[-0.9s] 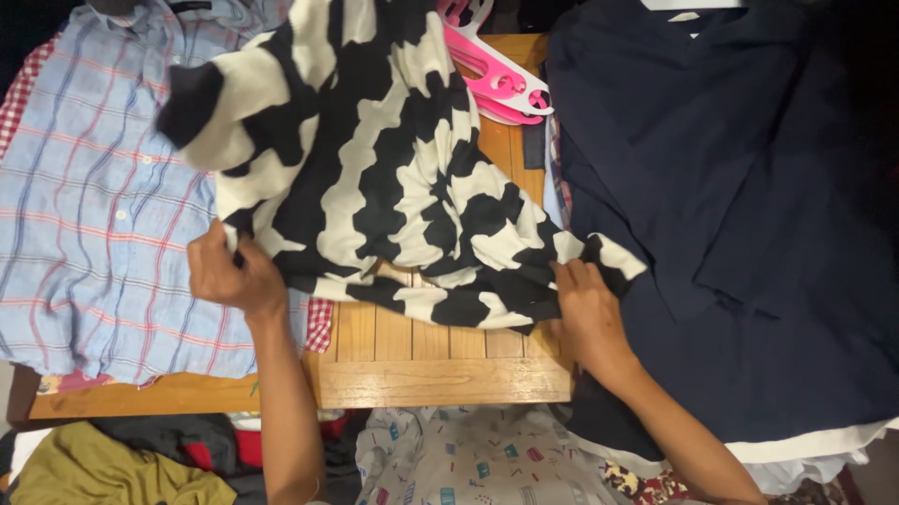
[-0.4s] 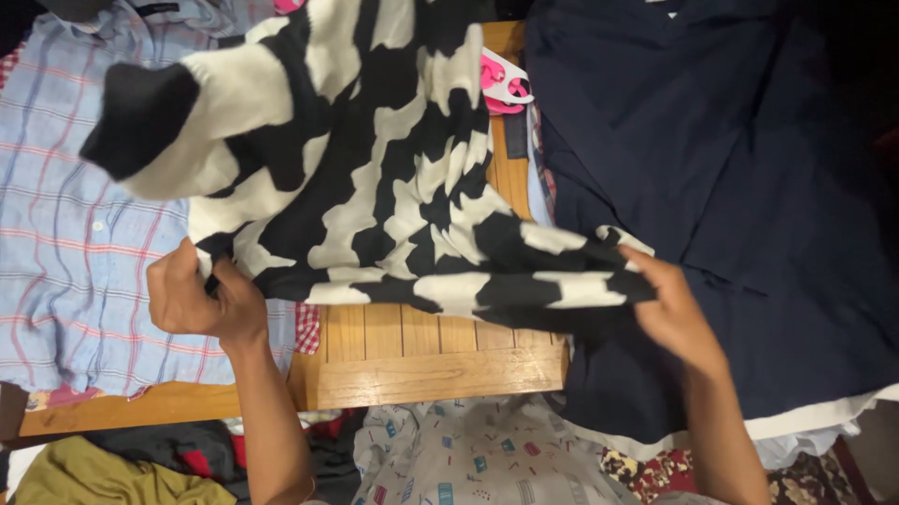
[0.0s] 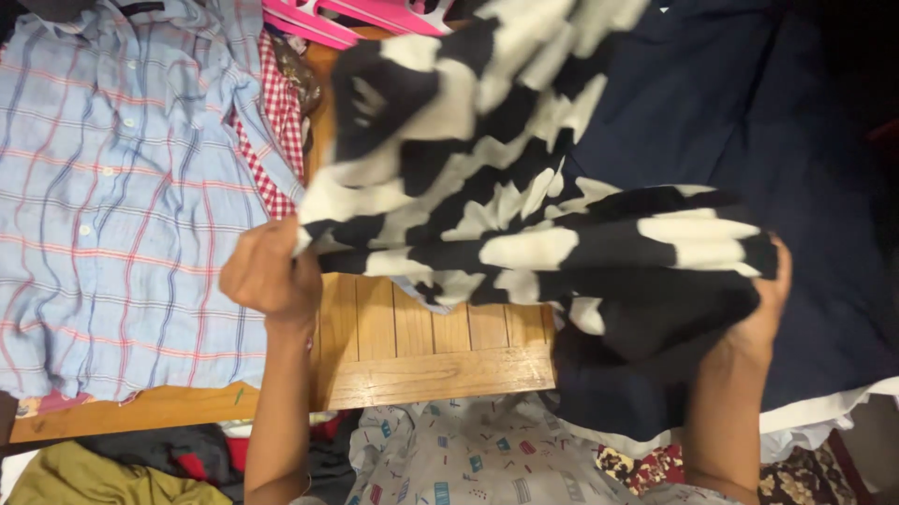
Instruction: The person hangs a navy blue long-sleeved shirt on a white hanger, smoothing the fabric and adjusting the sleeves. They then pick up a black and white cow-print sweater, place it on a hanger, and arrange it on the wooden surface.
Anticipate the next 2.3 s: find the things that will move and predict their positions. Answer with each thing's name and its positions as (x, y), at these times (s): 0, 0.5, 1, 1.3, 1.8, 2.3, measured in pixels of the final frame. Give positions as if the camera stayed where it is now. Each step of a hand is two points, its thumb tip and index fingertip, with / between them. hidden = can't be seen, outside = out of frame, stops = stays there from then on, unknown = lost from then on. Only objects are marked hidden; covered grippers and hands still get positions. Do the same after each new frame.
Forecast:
black and white cow-print sweater: (499, 189) (772, 243) (761, 156) (760, 53) (672, 55) (672, 50)
left hand: (292, 215)/(303, 223) (516, 172)/(519, 188) (595, 113)/(592, 103) (602, 11)/outside outside outside
right hand: (709, 252)/(731, 225) (853, 284)/outside outside outside (787, 19)/outside outside

